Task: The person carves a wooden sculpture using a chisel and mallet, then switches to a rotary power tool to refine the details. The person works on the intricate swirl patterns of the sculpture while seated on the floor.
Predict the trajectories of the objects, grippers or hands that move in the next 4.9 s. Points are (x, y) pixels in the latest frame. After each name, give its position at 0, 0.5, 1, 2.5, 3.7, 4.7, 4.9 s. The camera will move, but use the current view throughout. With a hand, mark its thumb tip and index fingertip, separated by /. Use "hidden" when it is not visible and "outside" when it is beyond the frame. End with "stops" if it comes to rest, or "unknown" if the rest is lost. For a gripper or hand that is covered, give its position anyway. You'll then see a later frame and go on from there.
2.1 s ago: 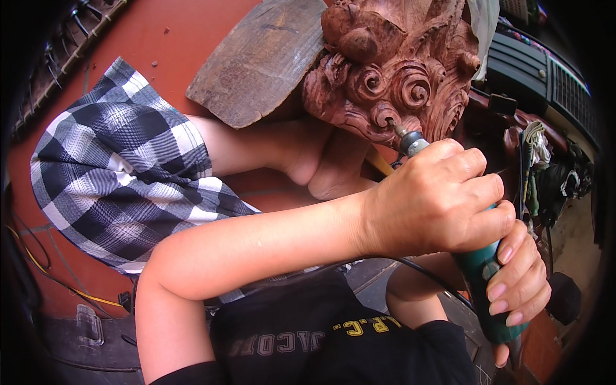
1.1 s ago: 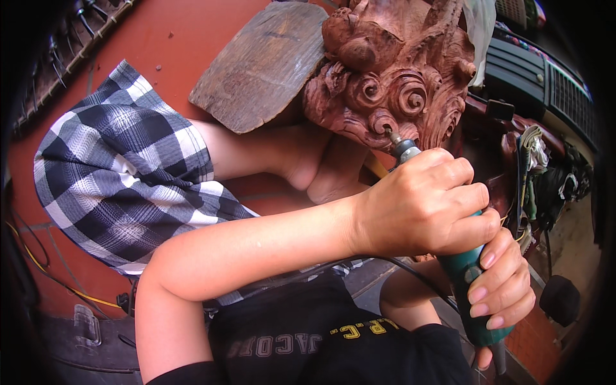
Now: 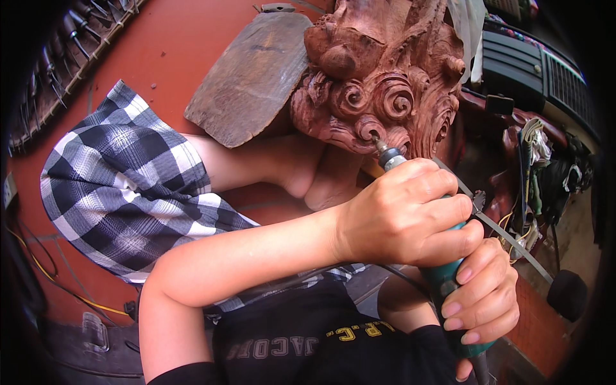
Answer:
green rotary carving tool: (435, 250) (417, 256) (424, 252) (409, 263) (410, 257) (434, 248) (438, 247)
left hand: (454, 233)/(467, 227) (437, 246)/(454, 241) (442, 241)/(461, 237) (408, 240)/(431, 261) (413, 244)/(430, 246) (452, 234)/(465, 230) (457, 232)/(471, 229)
right hand: (453, 342)/(462, 337) (440, 359)/(441, 346) (456, 338)/(445, 343) (404, 367)/(407, 357) (414, 366)/(414, 346) (467, 336)/(466, 328) (453, 366)/(473, 336)

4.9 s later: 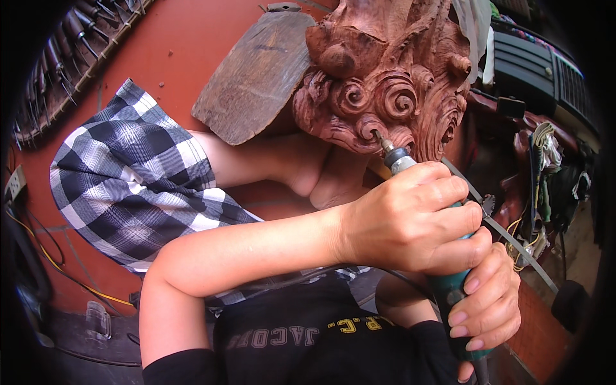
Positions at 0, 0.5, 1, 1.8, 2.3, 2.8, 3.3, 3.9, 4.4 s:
green rotary carving tool: (439, 252) (431, 255) (411, 257) (417, 256) (403, 256) (403, 261) (380, 275) (351, 265) (361, 255)
left hand: (459, 238)/(473, 234) (449, 246)/(458, 241) (433, 249)/(448, 244) (443, 242)/(453, 244) (428, 248)/(439, 249) (427, 252)/(439, 256) (391, 263)/(411, 268) (373, 248)/(386, 250) (385, 228)/(394, 243)
right hand: (447, 376)/(469, 347) (451, 342)/(451, 342) (427, 369)/(436, 346) (425, 371)/(439, 350) (400, 379)/(414, 353) (399, 380)/(413, 357) (354, 381)/(359, 362) (314, 359)/(319, 343) (313, 354)/(323, 341)

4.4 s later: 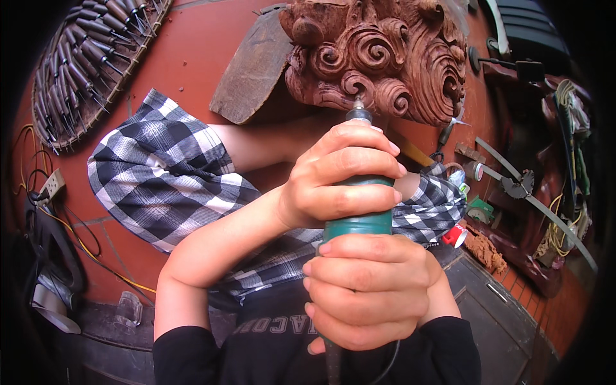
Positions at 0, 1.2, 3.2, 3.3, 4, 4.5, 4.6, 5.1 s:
green rotary carving tool: (359, 212) (355, 212) (342, 214) (338, 212) (315, 193) (276, 157) (269, 141) (252, 127)
left hand: (393, 190)/(394, 195) (386, 201)/(392, 194) (383, 199)/(366, 198) (382, 200)/(362, 194) (355, 196)/(333, 160) (360, 184)/(304, 100) (352, 175)/(292, 77) (334, 166)/(269, 78)
right hand: (308, 327)/(316, 310) (305, 333)/(313, 311) (300, 369)/(301, 329) (292, 373)/(293, 330) (235, 365)/(225, 300) (144, 357)/(126, 284) (111, 323)/(108, 244) (103, 239)/(114, 190)

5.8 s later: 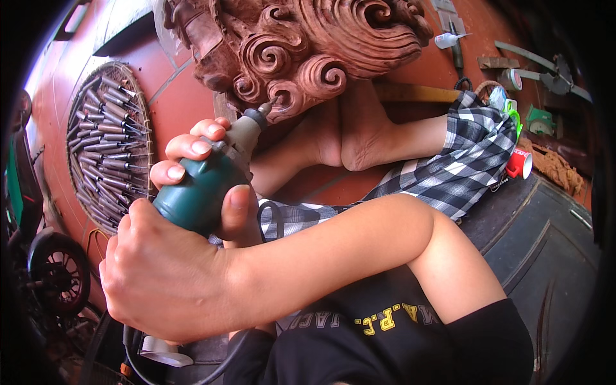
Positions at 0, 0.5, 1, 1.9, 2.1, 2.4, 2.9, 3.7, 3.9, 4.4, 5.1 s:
green rotary carving tool: (195, 195) (216, 237) (381, 239) (273, 268) (261, 254) (269, 249) (313, 238) (318, 230) (319, 228) (304, 226) (298, 226)
left hand: (255, 193)/(177, 170) (277, 222)/(196, 216) (403, 218)/(408, 200) (255, 269)/(209, 234) (315, 308)/(223, 276) (317, 302)/(245, 283) (367, 289)/(316, 279) (373, 280)/(319, 269) (373, 279)/(316, 268) (360, 267)/(302, 257) (355, 266)/(285, 257)
right hand: (181, 280)/(141, 255) (177, 327)/(171, 303) (382, 359)/(383, 337) (256, 262)/(242, 262) (250, 242)/(233, 241) (251, 238)/(240, 234) (274, 237)/(266, 236) (287, 225)/(273, 223) (288, 221)/(274, 222) (278, 219)/(264, 220) (278, 218)/(257, 216)

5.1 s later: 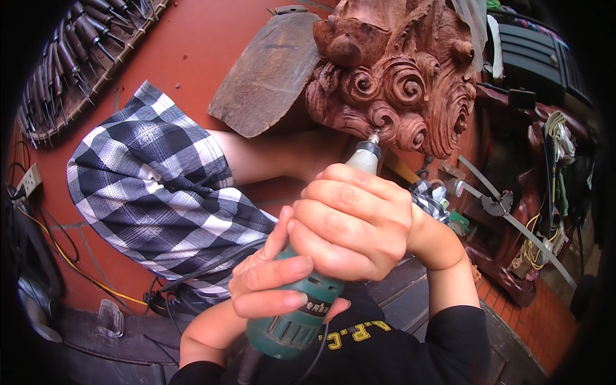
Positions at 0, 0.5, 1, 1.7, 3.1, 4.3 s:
green rotary carving tool: (321, 247) (300, 240) (324, 262) (304, 243) (296, 230) (314, 246)
left hand: (341, 297)/(295, 278) (330, 292)/(274, 275) (334, 307)/(307, 309) (341, 298)/(279, 279) (329, 290)/(256, 272) (341, 301)/(294, 288)
right hand: (301, 230)/(297, 223) (280, 215)/(274, 206) (314, 242)/(299, 235) (292, 221)/(290, 206) (274, 206)/(279, 187) (302, 221)/(298, 210)

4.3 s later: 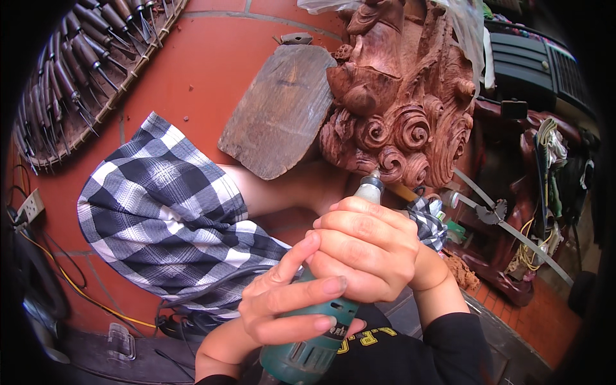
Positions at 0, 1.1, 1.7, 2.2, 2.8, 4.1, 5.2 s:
green rotary carving tool: (335, 279) (374, 284) (373, 284) (370, 281) (364, 283) (346, 278) (334, 276)
left hand: (358, 321)/(327, 318) (383, 320)/(396, 326) (377, 318)/(389, 329) (372, 312)/(384, 323) (374, 319)/(374, 326) (357, 305)/(332, 296) (356, 307)/(318, 297)
right hand: (322, 256)/(320, 249) (357, 270)/(363, 273) (355, 270)/(361, 272) (351, 266)/(358, 267) (345, 269)/(348, 269) (324, 259)/(331, 266) (313, 263)/(318, 263)

